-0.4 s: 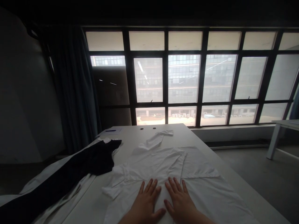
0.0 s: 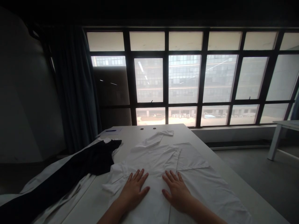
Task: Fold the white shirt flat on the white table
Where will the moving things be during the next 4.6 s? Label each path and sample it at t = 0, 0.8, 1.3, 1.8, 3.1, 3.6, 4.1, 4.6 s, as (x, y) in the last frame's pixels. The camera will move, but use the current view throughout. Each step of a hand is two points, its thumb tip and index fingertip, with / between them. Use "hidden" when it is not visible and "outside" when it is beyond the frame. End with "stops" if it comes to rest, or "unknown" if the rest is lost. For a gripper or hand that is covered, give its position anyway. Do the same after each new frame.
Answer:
right hand: (162, 191)/(162, 176) outside/(152, 193) outside/(151, 195) outside/(151, 196) unknown

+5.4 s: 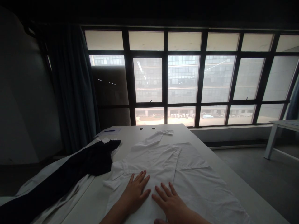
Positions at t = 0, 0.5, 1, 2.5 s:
white shirt: (163, 177) (163, 177) (163, 177) (165, 185)

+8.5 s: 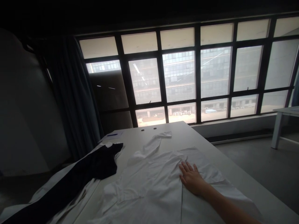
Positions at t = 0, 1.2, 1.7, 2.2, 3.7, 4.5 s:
white shirt: (167, 190) (174, 188) (173, 188) (170, 193) (161, 188) (165, 187)
right hand: (180, 176)/(179, 165) (160, 175)/(161, 177) (165, 163)/(165, 167) (154, 174)/(154, 173) (178, 192)/(179, 192) (181, 191)/(177, 177)

